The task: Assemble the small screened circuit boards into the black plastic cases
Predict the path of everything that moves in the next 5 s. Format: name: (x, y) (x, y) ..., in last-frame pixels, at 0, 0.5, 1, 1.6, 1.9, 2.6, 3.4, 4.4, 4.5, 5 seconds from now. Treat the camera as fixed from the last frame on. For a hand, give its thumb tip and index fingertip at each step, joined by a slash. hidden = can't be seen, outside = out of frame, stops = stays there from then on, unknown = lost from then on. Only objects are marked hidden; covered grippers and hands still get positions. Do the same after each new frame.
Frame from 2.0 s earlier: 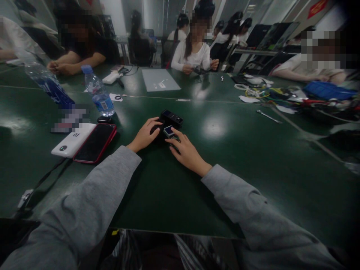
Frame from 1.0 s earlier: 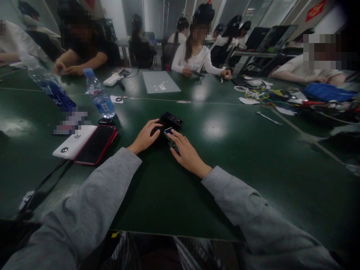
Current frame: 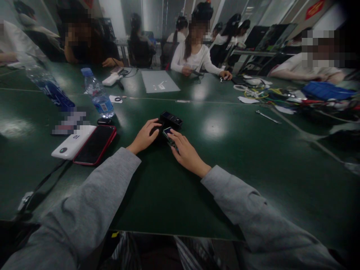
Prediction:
small circuit board with screen: (169, 136) (183, 131) (180, 131) (184, 131) (185, 131) (183, 131) stops
right hand: (174, 147)/(167, 134) (185, 139)/(180, 127) (183, 140)/(178, 129) (187, 138)/(183, 129) (188, 138)/(185, 129) (186, 139)/(183, 129) (183, 140)/(180, 129) stops

